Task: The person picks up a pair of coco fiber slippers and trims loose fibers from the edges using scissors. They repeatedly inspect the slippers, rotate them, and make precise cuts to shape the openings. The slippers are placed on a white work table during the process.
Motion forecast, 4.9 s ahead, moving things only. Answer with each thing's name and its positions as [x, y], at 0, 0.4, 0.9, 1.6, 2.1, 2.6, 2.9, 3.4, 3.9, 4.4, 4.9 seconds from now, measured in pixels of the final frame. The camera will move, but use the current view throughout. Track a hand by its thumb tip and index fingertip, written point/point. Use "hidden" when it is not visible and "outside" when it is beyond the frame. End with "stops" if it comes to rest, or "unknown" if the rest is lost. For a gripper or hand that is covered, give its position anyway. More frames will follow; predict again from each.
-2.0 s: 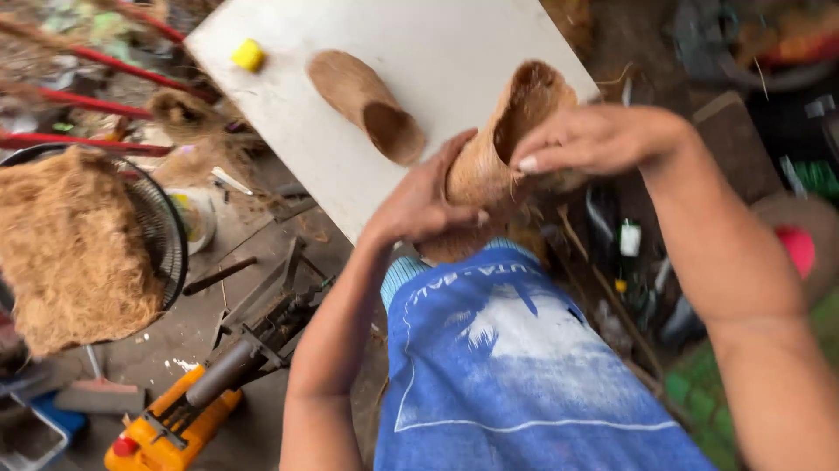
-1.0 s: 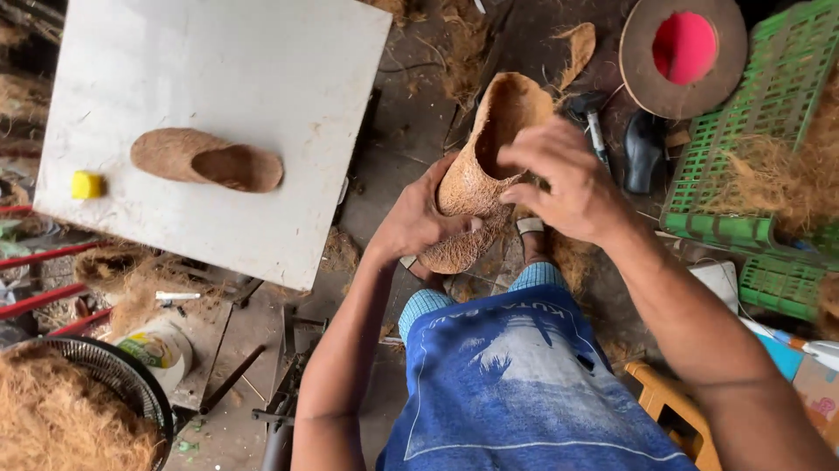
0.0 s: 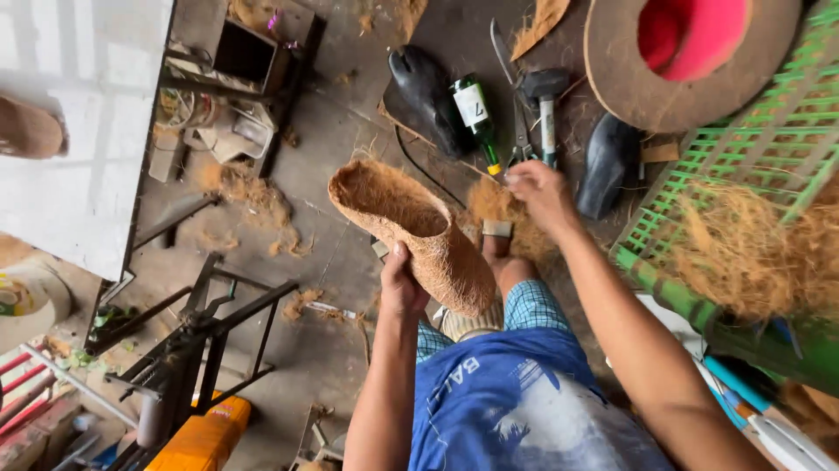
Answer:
coco fiber slipper: [419, 235] [363, 221] [290, 221] [115, 288] [12, 312] outside [31, 214] outside outside outside outside
coco fiber slipper: [26, 127] [26, 127] [26, 127] [26, 127] [26, 127] [26, 127] [26, 127] outside outside outside outside
green-handled scissors: [518, 118] [518, 118] [508, 134] [112, 350] outside outside outside outside stops
left hand: [401, 241]/[414, 214] [350, 233]/[356, 192] [262, 245]/[293, 199] [74, 323]/[88, 282] outside outside [18, 238]/[43, 230] outside outside outside outside
right hand: [511, 180]/[510, 169] [524, 177]/[534, 164] [526, 165]/[540, 162] [271, 271]/[296, 239] [44, 216]/[65, 188] [24, 43]/[30, 11] outside outside outside outside outside

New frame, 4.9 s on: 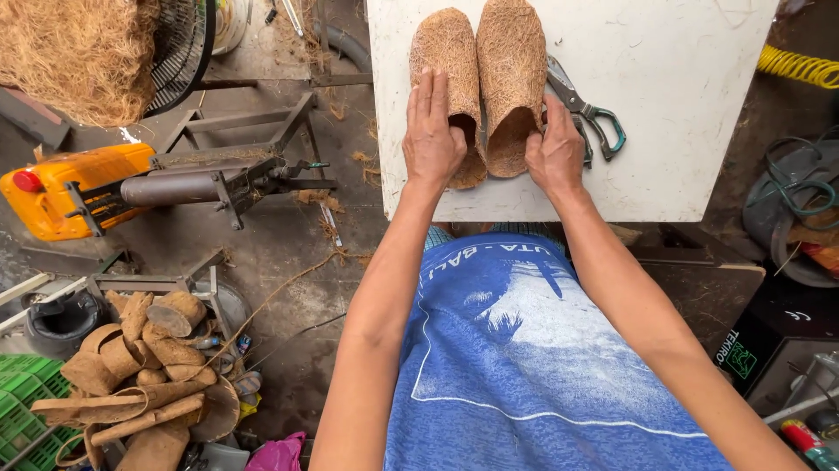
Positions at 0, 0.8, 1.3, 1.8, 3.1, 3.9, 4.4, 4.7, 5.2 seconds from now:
coco fiber slipper: [451, 92] [448, 104] [448, 104] [448, 103] [442, 113] [336, 205] [310, 132] [335, 105] [441, 111]
green-handled scissors: [581, 109] [580, 114] [573, 111] [575, 114] [583, 115] [474, 328] [355, 368] [360, 400] hidden
left hand: [442, 127]/[439, 74] [400, 95]/[390, 87] [422, 87]/[404, 77] [441, 66]/[394, 49] [451, 64]/[402, 54] [253, 196]/[239, 167] [254, 184]/[191, 177] [267, 180]/[241, 153] [414, 224]/[350, 172]
right hand: [531, 134]/[547, 92] [590, 161]/[601, 131] [587, 155]/[598, 125] [579, 144]/[596, 125] [587, 137]/[598, 127] [563, 293]/[535, 275] [469, 249]/[465, 226] [446, 229]/[452, 205] [469, 109]/[493, 98]

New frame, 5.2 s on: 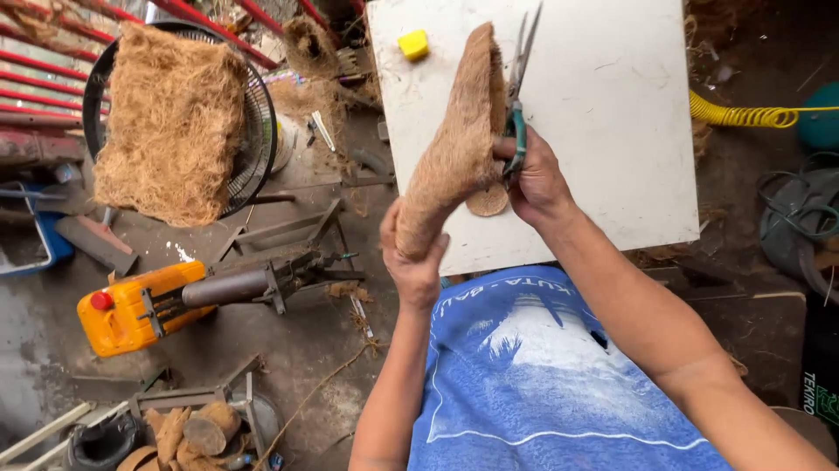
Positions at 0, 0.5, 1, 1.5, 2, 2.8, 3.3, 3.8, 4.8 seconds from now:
coco fiber slipper: [456, 147] [459, 190] [446, 175] [472, 173] [481, 169] [478, 159] [500, 161] [509, 157] [527, 174]
green-handled scissors: [516, 105] [498, 133] [535, 188] [527, 192] [538, 192] [545, 186] [552, 181] [564, 183] [579, 172]
left hand: [447, 235]/[395, 201] [444, 222]/[447, 180] [439, 193]/[435, 157] [470, 200]/[459, 151] [473, 197]/[471, 152] [470, 188]/[472, 149] [494, 188]/[496, 152] [502, 185]/[506, 148] [512, 191]/[523, 164]
right hand: [476, 132]/[490, 125] [480, 180]/[494, 149] [534, 218]/[542, 204] [526, 220]/[538, 209] [535, 220]/[550, 209] [545, 210]/[557, 202] [548, 203]/[563, 197] [557, 205]/[572, 200] [574, 199]/[588, 187]

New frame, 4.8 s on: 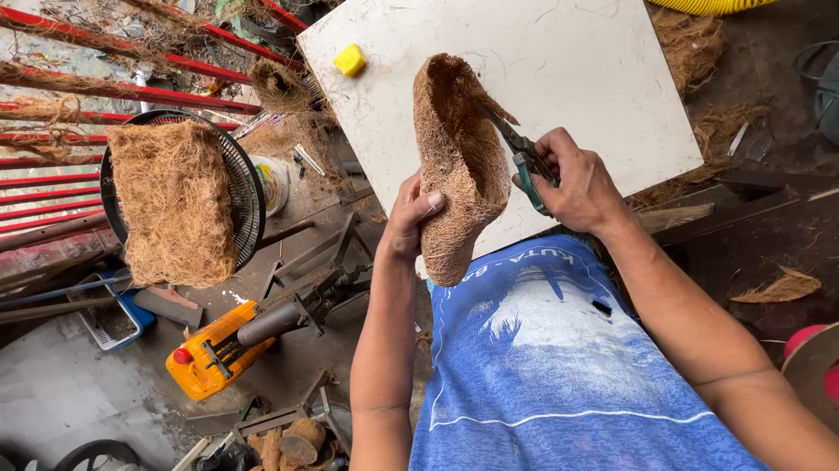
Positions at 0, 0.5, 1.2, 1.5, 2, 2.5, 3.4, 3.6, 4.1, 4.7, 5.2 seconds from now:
coco fiber slipper: [459, 170] [454, 170] [468, 172] [462, 173] [471, 176] [464, 178] [466, 197] [471, 193] [469, 198] [466, 204] [430, 162]
green-handled scissors: [520, 148] [526, 144] [544, 136] [547, 134] [548, 134] [552, 133] [569, 151] [571, 150] [580, 142] [586, 154] [574, 144]
left hand: [444, 193]/[456, 159] [436, 190]/[453, 159] [448, 184]/[469, 154] [432, 185]/[454, 163] [451, 180]/[469, 153] [437, 181]/[457, 158] [435, 195]/[463, 191] [456, 196]/[488, 194] [451, 200]/[492, 203] [432, 185]/[495, 212] [404, 181]/[444, 154]
right hand: [523, 176]/[535, 159] [528, 167]/[544, 155] [548, 159]/[567, 147] [550, 156]/[570, 148] [549, 155]/[567, 145] [555, 155]/[573, 145] [568, 164]/[585, 149] [571, 165]/[586, 148] [588, 162]/[601, 148] [596, 165]/[607, 149] [582, 165]/[596, 159]

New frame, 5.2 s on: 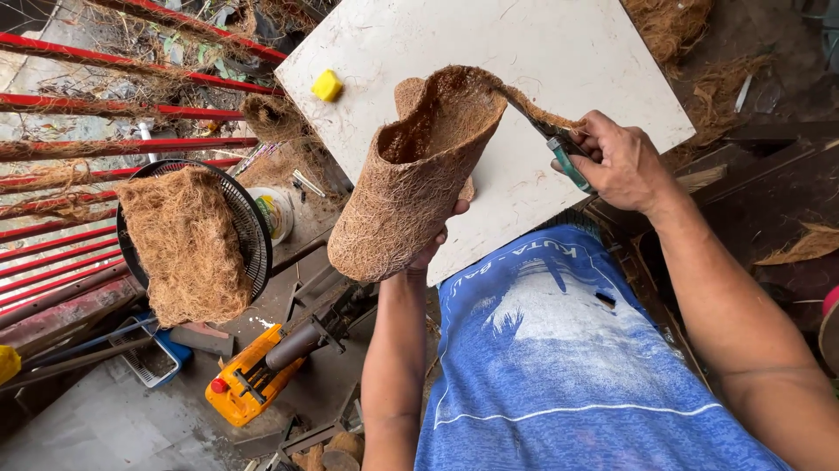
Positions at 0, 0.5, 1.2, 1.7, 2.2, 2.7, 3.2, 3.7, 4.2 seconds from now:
coco fiber slipper: [413, 177] [378, 182] [365, 193] [356, 188] [349, 161] [348, 156] [347, 151] [354, 126] [360, 117]
green-handled scissors: [552, 139] [531, 155] [525, 160] [533, 162] [533, 162] [533, 162] [539, 166] [543, 166] [550, 169]
left hand: [390, 198]/[425, 166] [457, 183]/[443, 146] [460, 184]/[439, 161] [449, 183]/[424, 154] [435, 178]/[397, 142] [432, 176]/[387, 141] [429, 176]/[390, 136] [417, 168]/[392, 123] [423, 162]/[406, 115]
right hand: [563, 158]/[577, 150] [533, 179]/[548, 170] [531, 182]/[541, 174] [537, 188]/[550, 178] [542, 184]/[549, 174] [536, 188]/[549, 172] [544, 190]/[555, 176] [554, 196]/[564, 178] [557, 193]/[565, 179]

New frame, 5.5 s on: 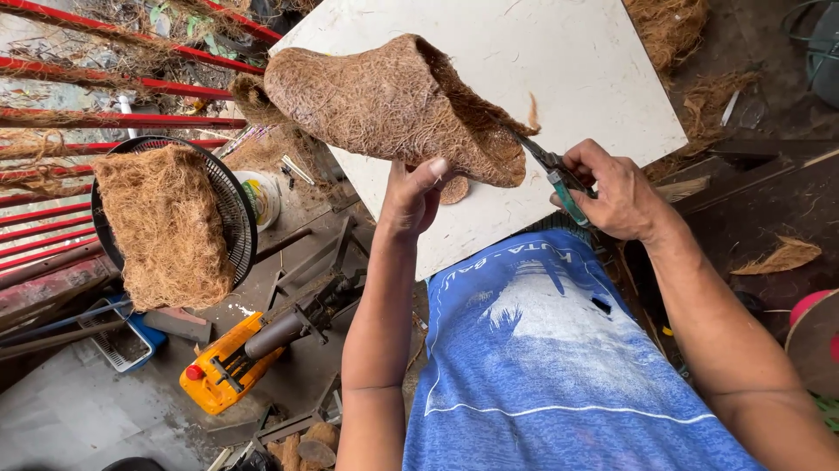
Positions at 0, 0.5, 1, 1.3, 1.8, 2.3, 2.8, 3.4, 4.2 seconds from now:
coco fiber slipper: [396, 110] [399, 110] [406, 113] [404, 114] [414, 121] [439, 110] [420, 100] [424, 91] [413, 94]
left hand: [446, 166]/[439, 124] [432, 176]/[429, 144] [438, 176]/[442, 173] [431, 180]/[440, 166] [444, 194]/[447, 164] [378, 106]/[430, 86] [422, 142]/[447, 128] [407, 126]/[442, 119] [412, 147]/[435, 136]
right hand: [553, 193]/[562, 175] [556, 192]/[571, 173] [556, 194]/[571, 171] [561, 190]/[566, 171] [564, 186]/[571, 168] [558, 185]/[569, 160] [550, 182]/[558, 169] [548, 180]/[555, 166] [537, 175]/[548, 165]

